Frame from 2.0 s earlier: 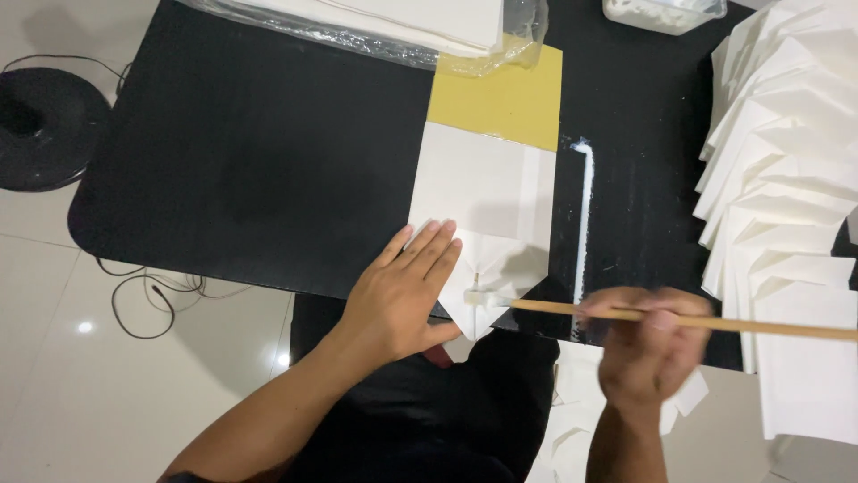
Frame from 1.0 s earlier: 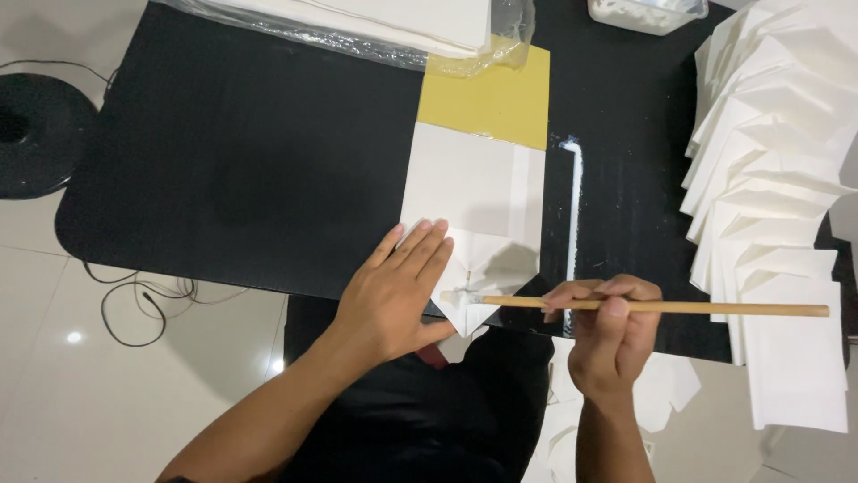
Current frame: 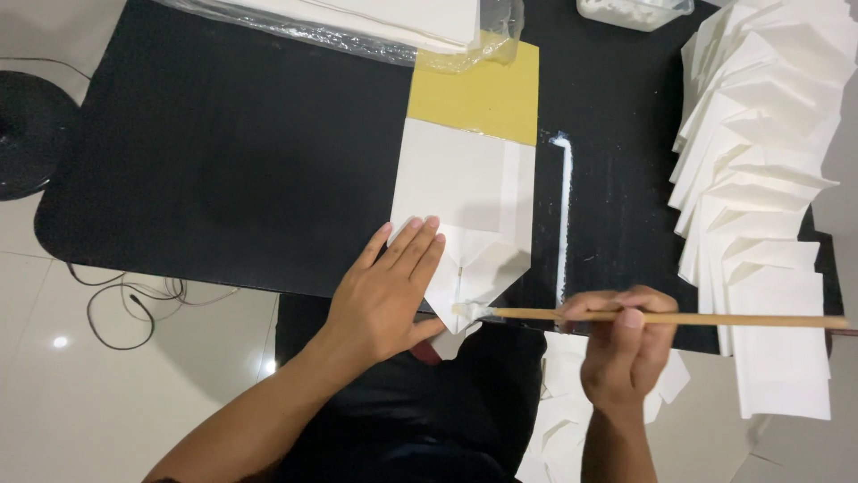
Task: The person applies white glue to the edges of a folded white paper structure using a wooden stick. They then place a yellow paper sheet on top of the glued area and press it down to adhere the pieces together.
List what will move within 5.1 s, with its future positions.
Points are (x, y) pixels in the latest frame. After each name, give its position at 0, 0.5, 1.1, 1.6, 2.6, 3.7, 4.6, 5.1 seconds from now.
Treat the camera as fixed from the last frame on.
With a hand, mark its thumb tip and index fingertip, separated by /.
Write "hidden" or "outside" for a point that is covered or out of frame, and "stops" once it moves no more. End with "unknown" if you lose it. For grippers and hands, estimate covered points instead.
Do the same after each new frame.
wooden glue brush: (657, 318) (658, 327) (647, 326) (649, 328) (738, 254) outside (685, 9) (685, 9)
left hand: (447, 319)/(443, 237) (448, 324)/(442, 237) (447, 325)/(442, 236) (448, 324)/(442, 237) (475, 290)/(447, 226) (485, 263)/(459, 215) (452, 270)/(443, 218) (442, 267)/(436, 258)
right hand: (630, 311)/(618, 311) (634, 320)/(624, 317) (629, 318)/(616, 317) (630, 324)/(617, 324) (677, 232)/(709, 230) outside (477, 283)/(496, 225) (474, 283)/(475, 258)

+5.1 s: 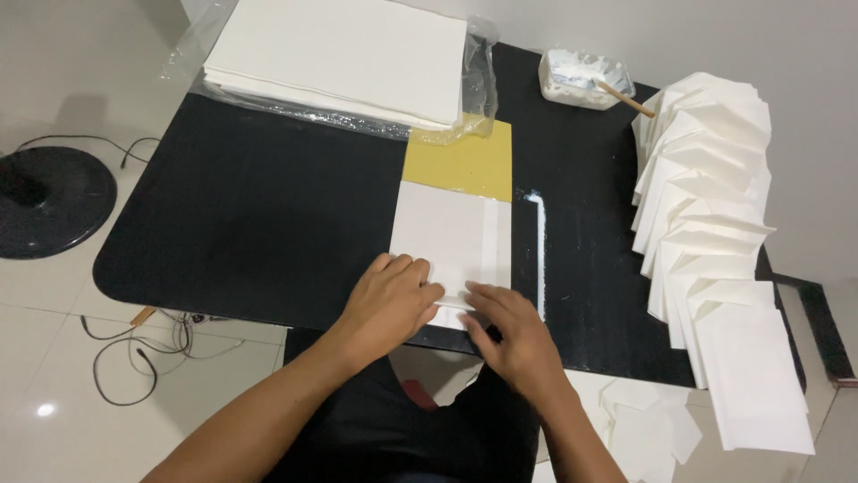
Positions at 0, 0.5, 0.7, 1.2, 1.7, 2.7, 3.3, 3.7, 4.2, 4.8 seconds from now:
folded white paper bag: (450, 252) (446, 271) (440, 279) (379, 302) (341, 288) (265, 319) (274, 312) (299, 313) (292, 322) (296, 302)
yellow cardboard template: (459, 164) (459, 164) (459, 164) (464, 228) (465, 252) (396, 287) (423, 285) (453, 295) (446, 289) (507, 253)
left hand: (436, 307)/(430, 300) (429, 349)/(436, 310) (416, 342)/(427, 322) (294, 339)/(321, 313) (306, 326)/(274, 356) (296, 331)/(283, 359) (300, 338)/(294, 353) (314, 331)/(314, 349) (309, 343)/(313, 357) (234, 338)/(233, 357)
right hand: (464, 321)/(464, 298) (461, 358)/(455, 322) (464, 356)/(459, 335) (499, 270)/(515, 240) (469, 261)/(535, 222) (362, 371)/(353, 310) (478, 251)/(483, 250) (532, 255)/(529, 261) (520, 232)/(519, 243) (599, 199)/(594, 208)

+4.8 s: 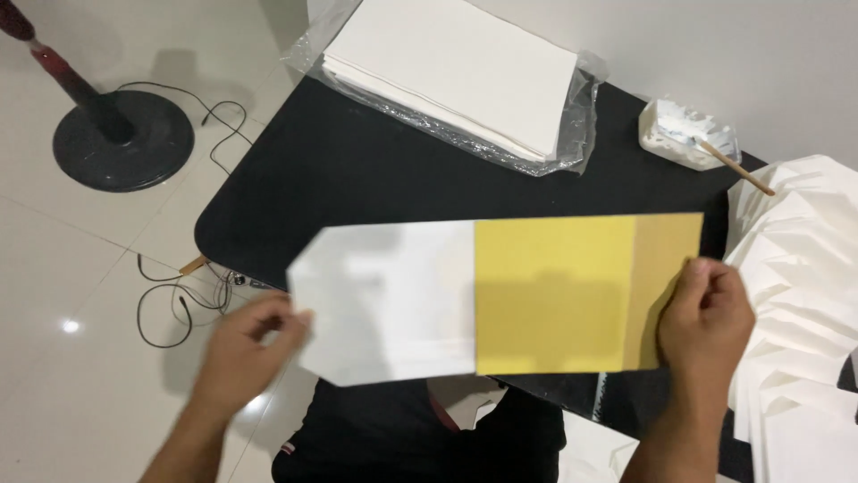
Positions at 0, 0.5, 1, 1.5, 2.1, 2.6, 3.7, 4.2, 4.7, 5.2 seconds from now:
folded white paper bag: (386, 301) (268, 303) (526, 385) outside (806, 464) (794, 458) (803, 469) stops
yellow cardboard template: (579, 294) (499, 267) (496, 256) (496, 256) (496, 256) (490, 259) (485, 327) (504, 268) (503, 257) (503, 257)
left hand: (308, 318)/(302, 336) (176, 312)/(170, 327) (482, 348)/(469, 354) outside/(767, 441) (616, 411)/(617, 389) (523, 342)/(531, 307) (492, 346)/(467, 276) (515, 266)/(491, 210) (493, 144)/(496, 116) (484, 128)/(482, 115)
right hand: (701, 265)/(691, 272) (529, 175)/(524, 174) (687, 316)/(616, 269) outside (820, 445)/(846, 442) (826, 439)/outside (515, 338)/(560, 305) (665, 305)/(685, 293) (700, 340)/(694, 333) (714, 343)/(698, 334)

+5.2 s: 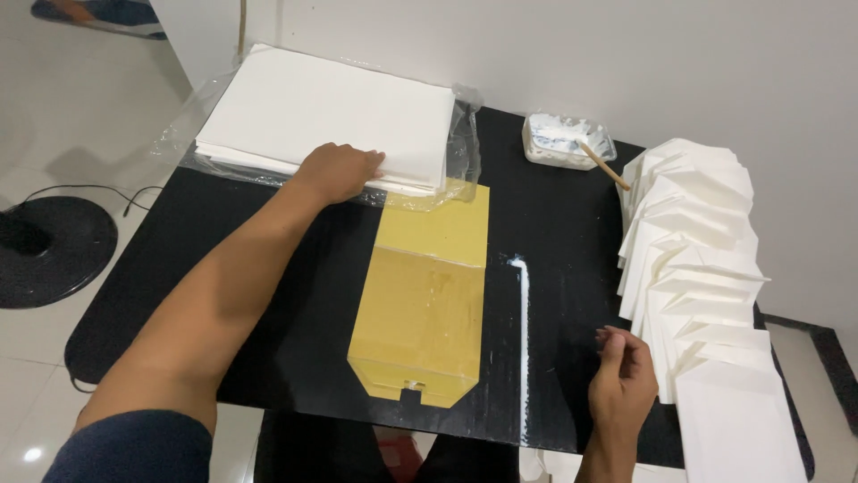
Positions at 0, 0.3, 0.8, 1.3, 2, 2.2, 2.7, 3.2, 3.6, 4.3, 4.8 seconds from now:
yellow cardboard template: (425, 291) (425, 291) (440, 293) (455, 280) (430, 297) (431, 297) (419, 289) (434, 293) stops
white paper sheet: (331, 114) (323, 147) (245, 269) (234, 338) (343, 357) (348, 349) (348, 338) (358, 337) stops
left hand: (376, 173)/(374, 161) (345, 191)/(352, 178) (232, 370)/(223, 379) (203, 467)/(186, 459) (339, 407)/(331, 334) (350, 400)/(337, 328) (358, 400)/(341, 316) (363, 398)/(346, 322) (365, 399)/(347, 322) (367, 398)/(350, 322) (330, 448)/(319, 329)
right hand: (619, 336)/(607, 329) (624, 339)/(621, 335) (452, 408)/(447, 371) (512, 351)/(505, 354) (449, 394)/(448, 383) (453, 394)/(450, 382) (439, 384)/(440, 380) (463, 387)/(465, 374) (464, 382)/(464, 370) (460, 381)/(461, 371) (448, 398)/(459, 370)

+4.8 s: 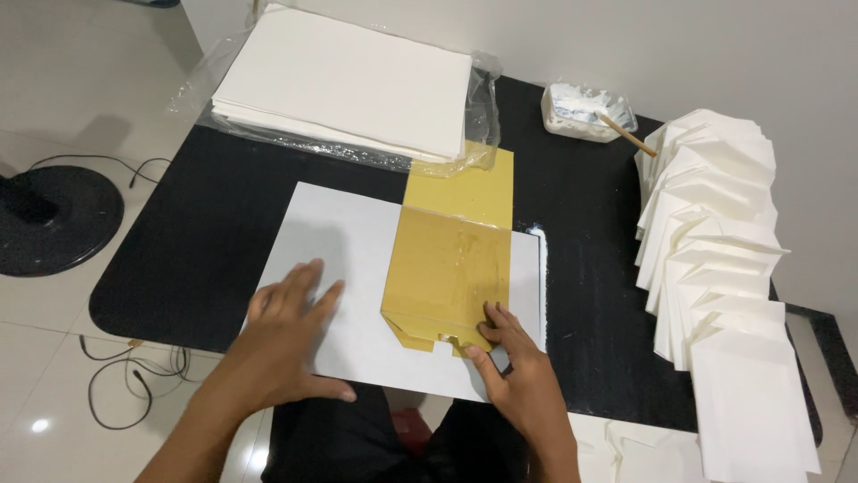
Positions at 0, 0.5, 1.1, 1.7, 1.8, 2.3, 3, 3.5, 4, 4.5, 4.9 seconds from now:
yellow cardboard template: (452, 251) (453, 253) (455, 251) (455, 247) (456, 247) (457, 244) (467, 188) stops
white paper sheet: (381, 291) (381, 293) (384, 292) (382, 289) (382, 291) (361, 291) (439, 295) (452, 295) (457, 291) (446, 293) (445, 296)
left hand: (351, 400)/(340, 284) (385, 364)/(374, 281) (390, 365)/(378, 280) (356, 391)/(329, 269) (333, 382)/(295, 271) (298, 331)/(264, 257) (409, 270)/(374, 237) (443, 309)/(417, 251) (448, 318)/(424, 256) (421, 306)/(420, 254) (426, 316)/(419, 257)
right hand: (468, 352)/(478, 327) (484, 347)/(478, 325) (482, 341)/(480, 321) (474, 352)/(479, 321) (471, 356)/(481, 319) (480, 350)/(483, 318) (467, 373)/(487, 312) (480, 400)/(504, 290) (489, 338)/(496, 295) (455, 281)/(466, 250) (449, 278)/(464, 240)

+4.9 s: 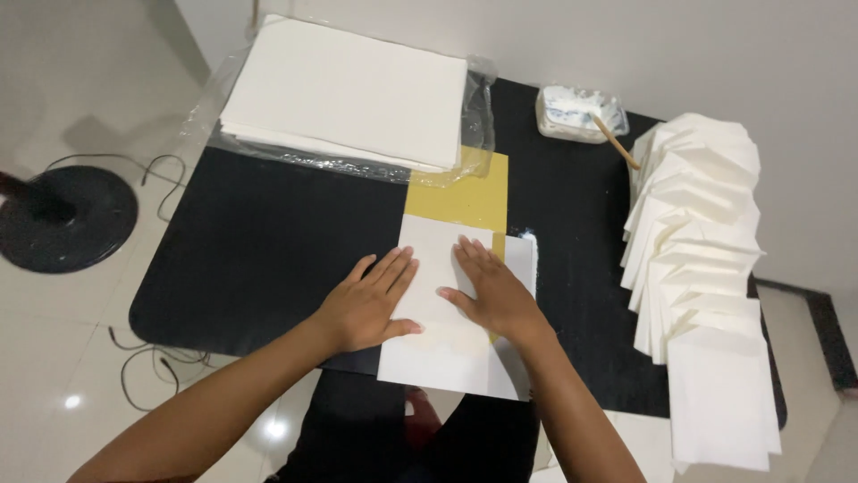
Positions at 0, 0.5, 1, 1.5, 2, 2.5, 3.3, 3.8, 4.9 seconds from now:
left hand: (422, 326)/(416, 268) (382, 416)/(390, 369) (410, 342)/(420, 252) (412, 320)/(417, 247) (413, 330)/(416, 244) (413, 331)/(416, 243) (417, 334)/(415, 245) (420, 340)/(446, 263) (497, 328)/(486, 259)
right hand: (442, 291)/(457, 252) (450, 296)/(460, 247) (447, 295)/(461, 251) (514, 385)/(529, 414) (513, 388)/(500, 409) (514, 391)/(507, 403) (522, 316)/(541, 323) (488, 313)/(499, 285) (502, 263)/(500, 243)

